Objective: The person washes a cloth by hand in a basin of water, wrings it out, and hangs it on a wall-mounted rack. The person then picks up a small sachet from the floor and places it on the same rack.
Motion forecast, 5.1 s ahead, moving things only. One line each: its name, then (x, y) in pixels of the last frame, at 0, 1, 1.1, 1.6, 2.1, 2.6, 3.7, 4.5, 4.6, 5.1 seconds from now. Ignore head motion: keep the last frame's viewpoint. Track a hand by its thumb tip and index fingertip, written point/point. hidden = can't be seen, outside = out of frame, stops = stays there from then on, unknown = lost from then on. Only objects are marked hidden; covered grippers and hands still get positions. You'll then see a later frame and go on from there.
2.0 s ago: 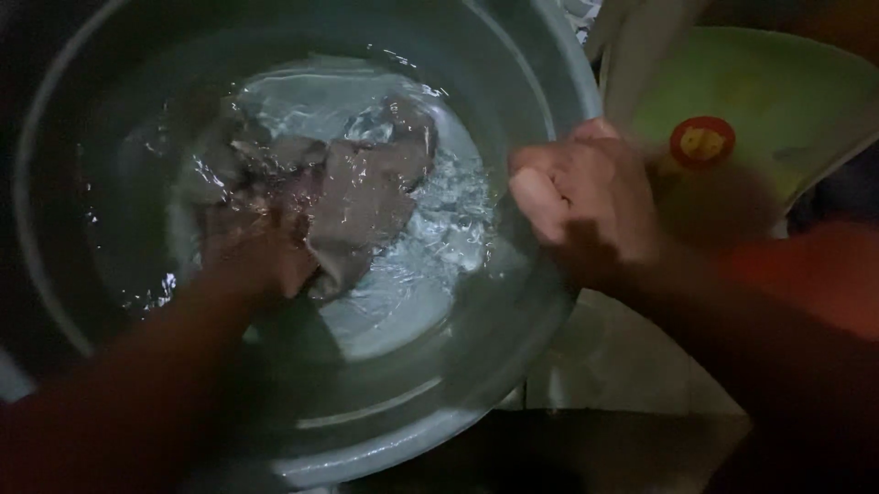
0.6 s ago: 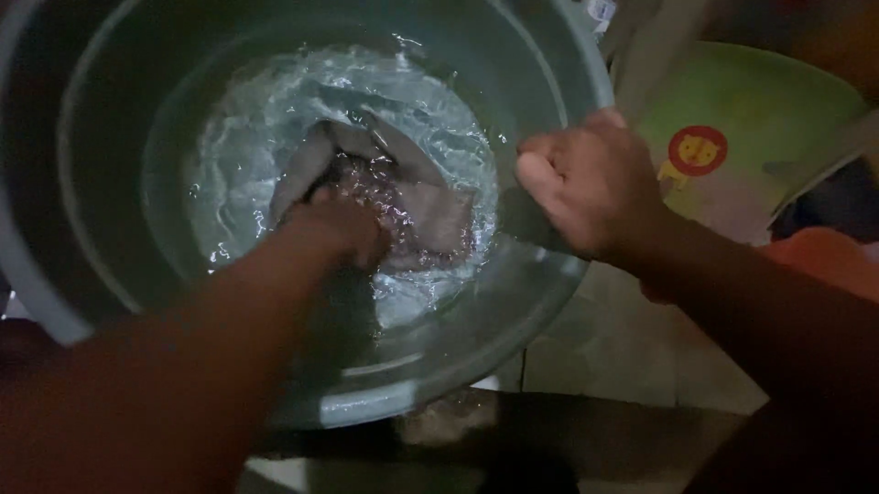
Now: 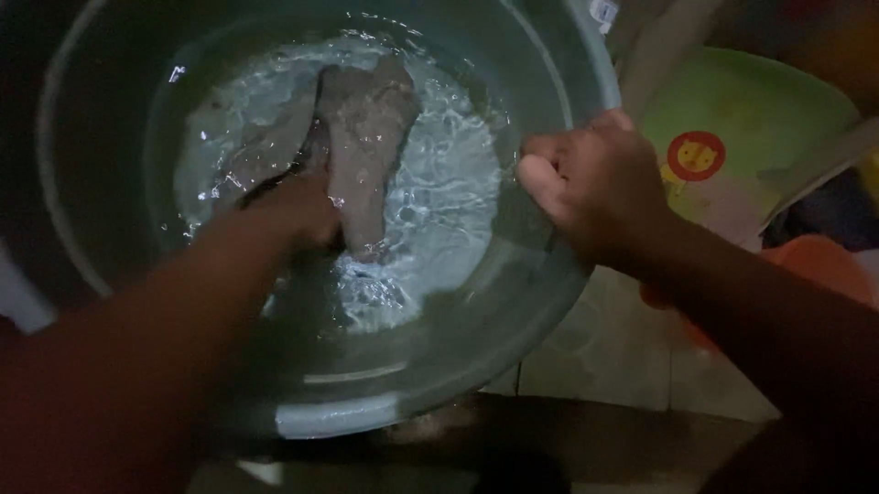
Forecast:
grey-brown cloth: (336, 144) (423, 260) (416, 274) (369, 203) (353, 194) (430, 142) (363, 123) (310, 205) (293, 200) (328, 88)
left hand: (363, 232)/(352, 214) (416, 313)/(413, 298) (400, 324)/(395, 316) (343, 261)/(355, 231) (279, 264)/(290, 220) (166, 268)/(174, 217) (159, 261)/(184, 216) (162, 259)/(170, 204) (163, 254)/(169, 205) (158, 262)/(168, 191)
right hand: (536, 176)/(555, 189) (507, 176)/(504, 169) (504, 180)/(502, 165) (439, 275)/(389, 185) (387, 196)/(395, 199) (445, 112)/(456, 51) (377, 222)/(383, 167) (319, 247)/(298, 239) (298, 222)/(270, 208) (342, 139)/(342, 105)

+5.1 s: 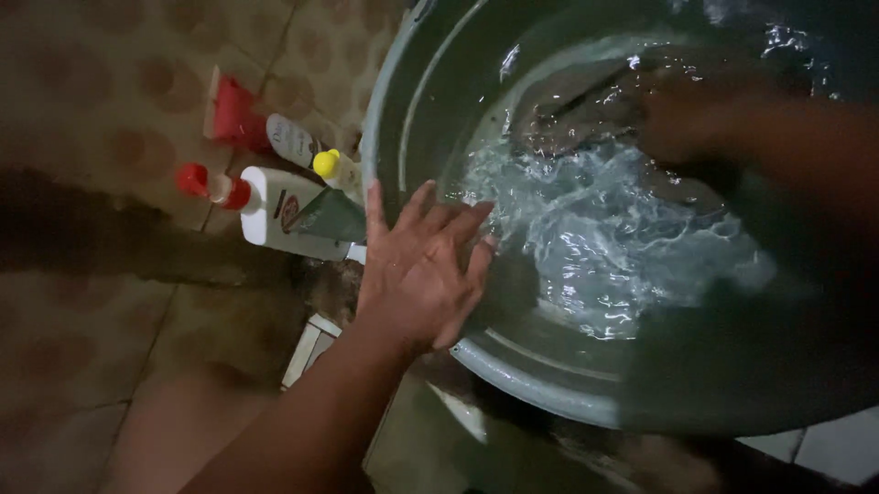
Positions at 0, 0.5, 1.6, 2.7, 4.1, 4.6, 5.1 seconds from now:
grey-brown cloth: (604, 117) (634, 157) (586, 118) (636, 270) (566, 168) (546, 169) (574, 185)
left hand: (483, 252)/(486, 196) (481, 247)/(481, 199) (484, 246)/(481, 192) (490, 249)/(480, 193) (466, 72)/(457, 57) (577, 120)/(587, 0) (562, 163)/(526, 118)
right hand: (613, 164)/(605, 131) (673, 235)/(669, 191) (622, 169)/(626, 156) (642, 278)/(635, 240) (729, 146)/(721, 126) (604, 124)/(567, 26) (618, 169)/(632, 146)

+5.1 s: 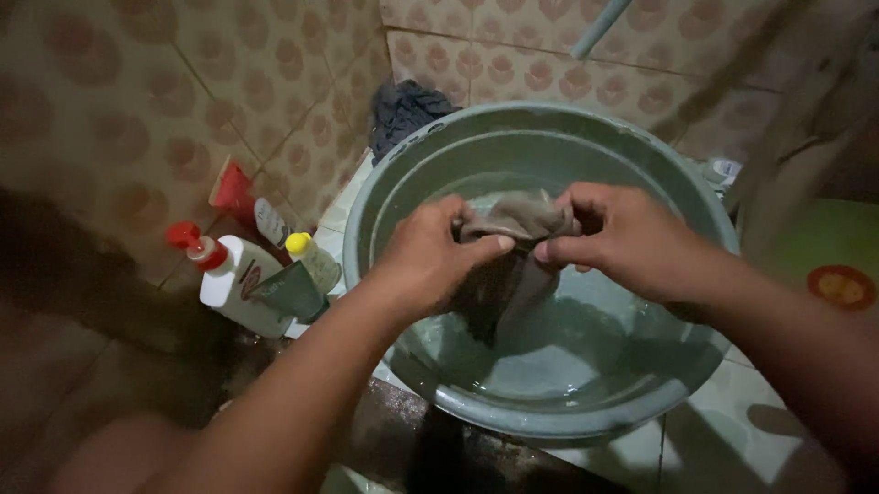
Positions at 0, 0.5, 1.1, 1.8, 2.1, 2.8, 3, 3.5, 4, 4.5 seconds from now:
grey-brown cloth: (511, 261) (508, 274) (539, 237) (527, 254) (520, 270) (491, 264) (487, 256) (540, 255) (524, 279) (483, 263)
left hand: (504, 245)/(480, 215) (509, 243)/(526, 215) (468, 288)/(453, 282) (393, 145)/(399, 163) (396, 176)/(396, 187) (450, 164)/(455, 210) (437, 157)/(438, 199) (526, 211)/(508, 229) (519, 266)/(517, 228) (479, 236)/(488, 212)
right hand: (538, 252)/(545, 239) (543, 237)/(533, 230) (614, 169)/(640, 137) (627, 262)/(637, 255) (627, 218)/(642, 245) (541, 247)/(546, 255) (543, 280)/(583, 260) (597, 172)/(592, 193) (592, 180)/(587, 201) (552, 249)/(557, 202)

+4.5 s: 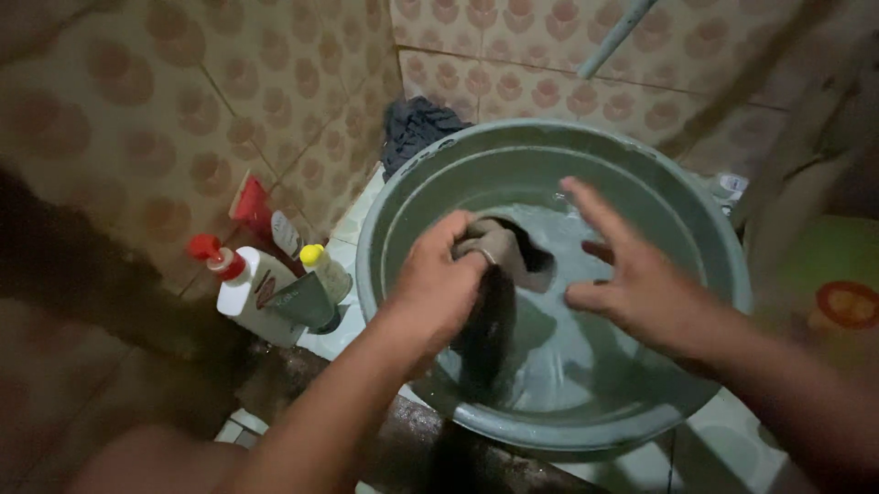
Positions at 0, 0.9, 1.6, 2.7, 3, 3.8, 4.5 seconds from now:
grey-brown cloth: (494, 281) (497, 266) (509, 245) hidden hidden hidden hidden
left hand: (491, 255)/(500, 230) (503, 231)/(496, 202) (448, 254)/(457, 221) unknown
right hand: (563, 268)/(568, 221) (549, 281)/(545, 276) (614, 205)/(612, 215) unknown

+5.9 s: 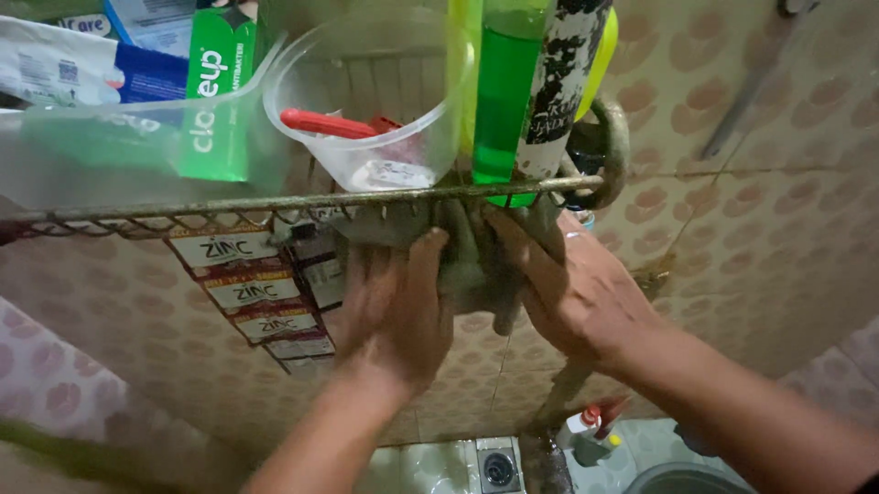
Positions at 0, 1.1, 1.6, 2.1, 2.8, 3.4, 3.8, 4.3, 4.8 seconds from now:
grey-brown cloth: (470, 258) (466, 274) (461, 267) (446, 266) (440, 267) (445, 244) (434, 247) (435, 257) (450, 253)
left hand: (445, 302)/(440, 239) (443, 235)/(415, 186) (442, 237)/(431, 186) (408, 289)/(384, 244) (398, 295)/(368, 251) (412, 274)/(334, 219) (363, 228)/(346, 226) (343, 247)/(338, 245) (379, 213)/(355, 207)
right hand: (522, 285)/(490, 215) (493, 259)/(490, 212) (483, 258)/(490, 230) (530, 279)/(518, 226) (537, 268)/(527, 199) (534, 321)/(527, 257) (553, 318)/(540, 284) (559, 305)/(541, 278) (547, 294)/(532, 280)

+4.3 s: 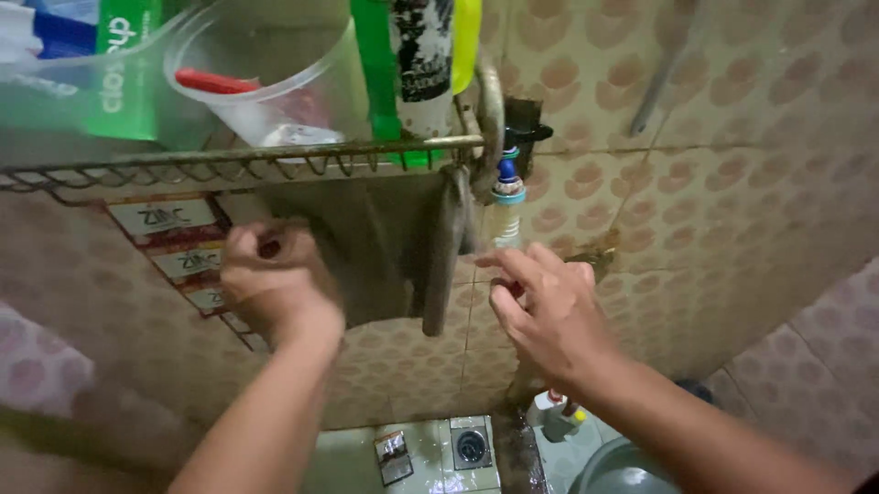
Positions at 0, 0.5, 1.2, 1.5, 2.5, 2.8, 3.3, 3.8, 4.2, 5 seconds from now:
grey-brown cloth: (385, 247) (395, 243) (414, 225) (419, 226) (391, 243) (391, 243) (391, 243) hidden hidden hidden
left hand: (288, 237)/(283, 235) (320, 203)/(297, 197) (416, 221)/(414, 245) (406, 206)/(389, 217) (446, 365)/(429, 335) (435, 417)/(428, 422) (420, 444)/(415, 446) (410, 451)/(412, 441) (416, 473)/(418, 466) (424, 458)/(421, 446)
right hand: (497, 293)/(481, 267) (485, 282)/(472, 269) (497, 295)/(482, 282) (502, 297)/(484, 275) (482, 368)/(473, 344) (468, 416)/(463, 392) (439, 438)/(441, 415) (430, 450)/(434, 434) (434, 481)/(436, 462) (437, 480)/(436, 461)

